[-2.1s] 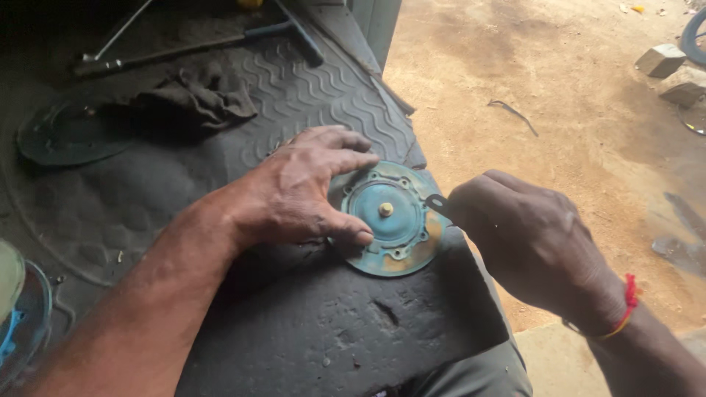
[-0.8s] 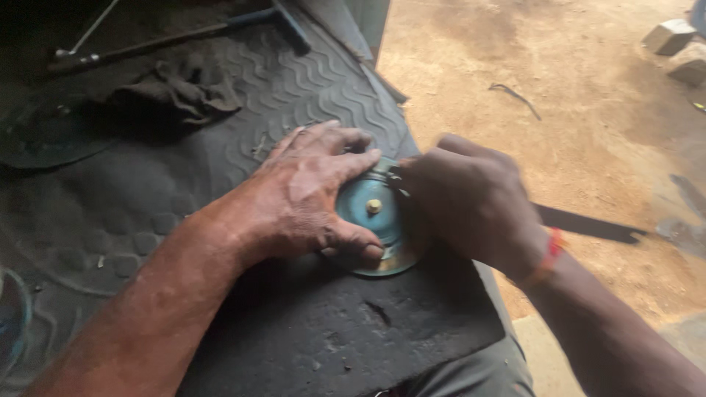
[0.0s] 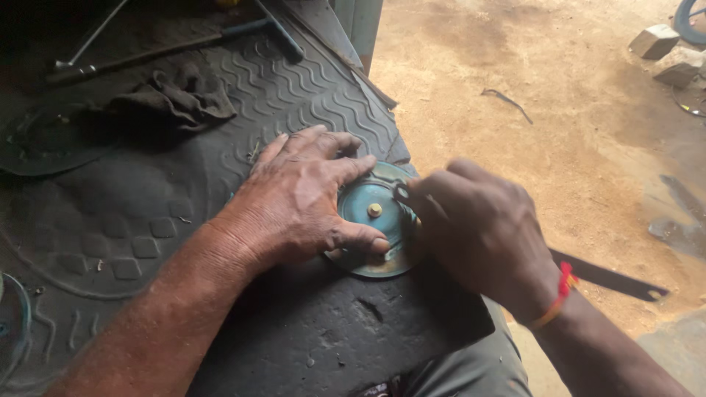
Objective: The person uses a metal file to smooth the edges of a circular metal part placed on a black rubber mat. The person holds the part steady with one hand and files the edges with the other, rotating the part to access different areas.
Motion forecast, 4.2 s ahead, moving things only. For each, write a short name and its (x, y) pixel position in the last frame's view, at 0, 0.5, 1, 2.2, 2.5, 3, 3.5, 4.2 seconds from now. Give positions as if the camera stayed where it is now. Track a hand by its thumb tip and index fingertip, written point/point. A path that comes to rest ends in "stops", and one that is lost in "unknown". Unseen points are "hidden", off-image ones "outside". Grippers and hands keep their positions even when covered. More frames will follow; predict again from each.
long flat metal file blade: (523, 244) (523, 251) (504, 240) (505, 245) (529, 273) (523, 281) (541, 270) (537, 229)
left hand: (387, 257)/(370, 158) (383, 268)/(373, 161) (382, 266)/(376, 158) (380, 269)/(378, 159) (383, 256)/(373, 161) (340, 269)/(350, 152) (337, 268)/(352, 159) (341, 264)/(358, 169)
right hand: (421, 207)/(418, 201) (424, 218)/(421, 203) (394, 207)/(392, 200) (394, 198)/(397, 195) (415, 227)/(414, 217) (436, 244)/(421, 206) (454, 229)/(452, 196) (436, 221)/(404, 200)

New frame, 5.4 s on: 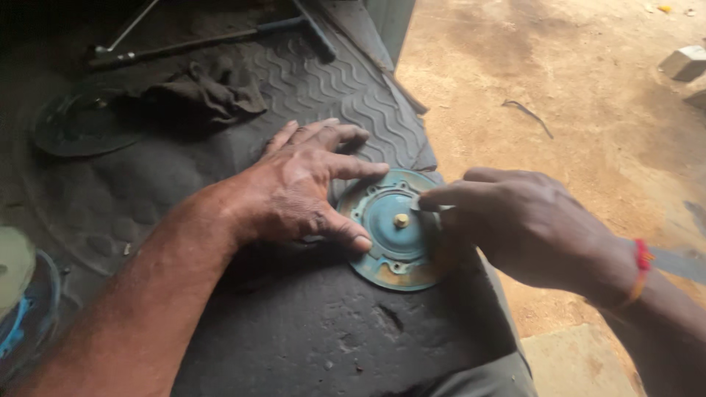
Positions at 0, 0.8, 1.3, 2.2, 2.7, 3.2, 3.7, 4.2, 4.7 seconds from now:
blue metal disc with brass center bolt: (400, 227) (401, 233) (398, 233) (398, 233) (399, 230) (403, 238) (397, 234) (340, 174) (395, 212)
long flat metal file blade: (574, 243) (554, 226) (560, 222) (553, 233) (533, 258) (522, 280) (525, 278) (531, 280) (538, 279)
left hand: (361, 260)/(383, 169) (365, 265)/(389, 171) (365, 261)/(389, 171) (363, 260)/(387, 168) (362, 261)/(385, 162) (354, 209)/(358, 151) (371, 244)/(336, 178) (292, 131)/(282, 160) (323, 152)/(310, 122)
right hand: (433, 220)/(404, 198) (415, 220)/(391, 211) (410, 221)/(388, 217) (410, 226)/(385, 226) (406, 206)/(399, 175) (459, 236)/(463, 189) (462, 235)/(475, 184) (470, 235)/(481, 187) (473, 238)/(495, 192)

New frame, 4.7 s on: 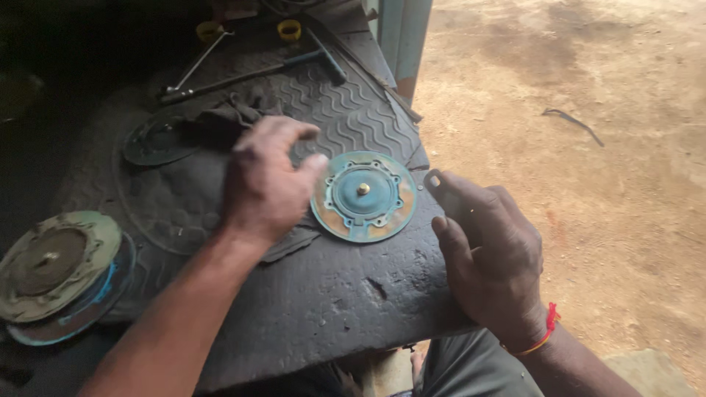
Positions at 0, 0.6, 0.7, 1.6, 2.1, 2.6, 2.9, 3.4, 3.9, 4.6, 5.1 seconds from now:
long flat metal file blade: (488, 249) (441, 215) (428, 204) (624, 188) (527, 230) (482, 273) (477, 257) (486, 270) (487, 259) (500, 252) (501, 231)
left hand: (323, 153)/(314, 132) (357, 136)/(356, 162) (347, 104)/(347, 141) (345, 134)/(330, 140) (374, 235)/(379, 155) (380, 230)/(379, 158) (383, 229)/(382, 157) stops
right hand: (439, 218)/(446, 177) (423, 234)/(428, 190) (426, 228)/(431, 185) (580, 208)/(572, 228) (495, 231)/(500, 224) (445, 251)/(441, 232) (411, 237)/(407, 215) (424, 229)/(411, 217) (416, 235)/(401, 223) (420, 226)/(408, 215) (417, 219)/(412, 217)

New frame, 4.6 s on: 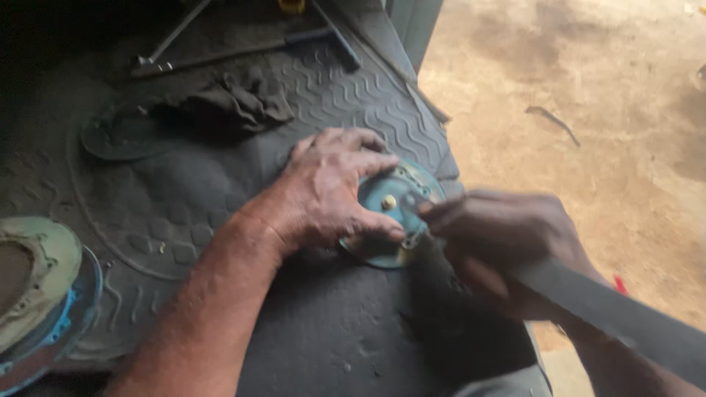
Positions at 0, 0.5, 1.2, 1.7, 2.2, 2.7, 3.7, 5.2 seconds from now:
blue metal disc with brass center bolt: (389, 210) (386, 211) (386, 209) (388, 209) (385, 207) (388, 208) (390, 211) (390, 224)
long flat metal file blade: (546, 279) (548, 256) (562, 243) (561, 248) (556, 264) (559, 231) (559, 238) (546, 219)
left hand: (393, 243)/(389, 158) (396, 242)/(394, 154) (393, 241)/(391, 152) (393, 241)/(393, 152) (389, 237)/(385, 150) (393, 238)/(390, 153) (389, 233)/(384, 139) (388, 271)/(405, 122)
right hand: (446, 244)/(433, 231) (445, 237)/(438, 233) (445, 230)/(442, 225) (456, 232)/(445, 221) (452, 228)/(442, 216) (456, 219)/(443, 205) (455, 194)/(444, 178) (440, 225)/(421, 212)

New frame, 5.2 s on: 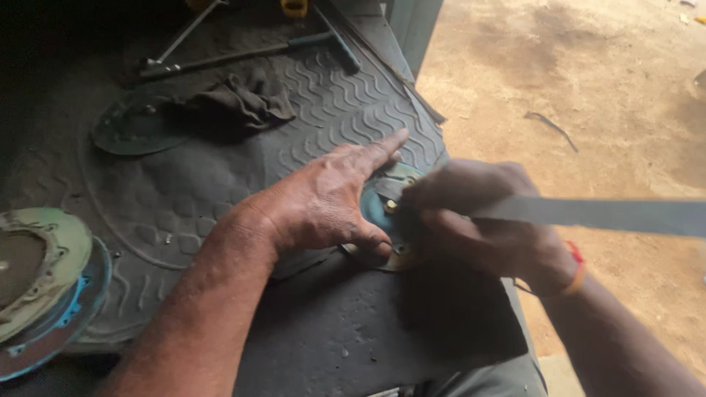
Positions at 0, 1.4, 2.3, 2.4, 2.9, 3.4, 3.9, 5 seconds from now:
blue metal disc with brass center bolt: (390, 213) (390, 216) (392, 220) (395, 224) (402, 222) (398, 223) (398, 222) (393, 215)
long flat metal file blade: (541, 212) (551, 216) (535, 184) (538, 182) (542, 165) (539, 184) (533, 208) (548, 272)
left hand: (388, 262)/(407, 119) (359, 235)/(367, 156) (360, 233)/(377, 158) (360, 233)/(376, 160) (362, 230)/(374, 165) (362, 230)/(378, 164) (363, 232)/(380, 164) (366, 270)/(377, 149)
right hand: (439, 218)/(421, 206) (454, 221)/(441, 212) (449, 209)/(425, 199) (453, 211)/(428, 200) (455, 192)/(429, 185) (447, 207)/(423, 200) (435, 213)/(413, 211) (455, 228)/(442, 209)

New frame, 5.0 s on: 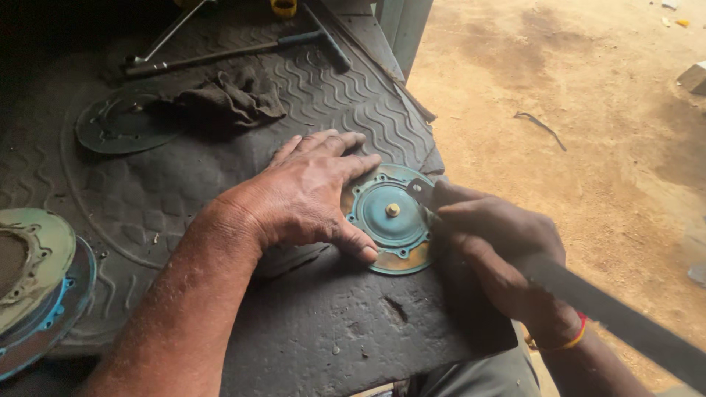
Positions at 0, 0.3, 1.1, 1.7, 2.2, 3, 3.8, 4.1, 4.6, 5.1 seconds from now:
long flat metal file blade: (546, 273) (543, 278) (552, 307) (606, 249) (599, 213) (571, 295) (592, 291) (597, 289) (593, 278) (589, 283)
left hand: (367, 271)/(377, 151) (368, 271)/(378, 152) (370, 265)/(377, 153) (422, 207)/(412, 145) (443, 189)/(422, 200) (396, 257)/(405, 168) (396, 256)/(405, 171) (391, 253)/(401, 169) (396, 255)/(406, 171) (397, 257)/(407, 172)
right hand: (454, 230)/(442, 211) (448, 239)/(437, 219) (457, 249)/(452, 241) (524, 238)/(498, 210) (585, 235)/(578, 197) (480, 261)/(451, 232) (460, 257)/(437, 226) (457, 252)/(441, 224) (466, 246)/(441, 220) (469, 255)/(442, 226)

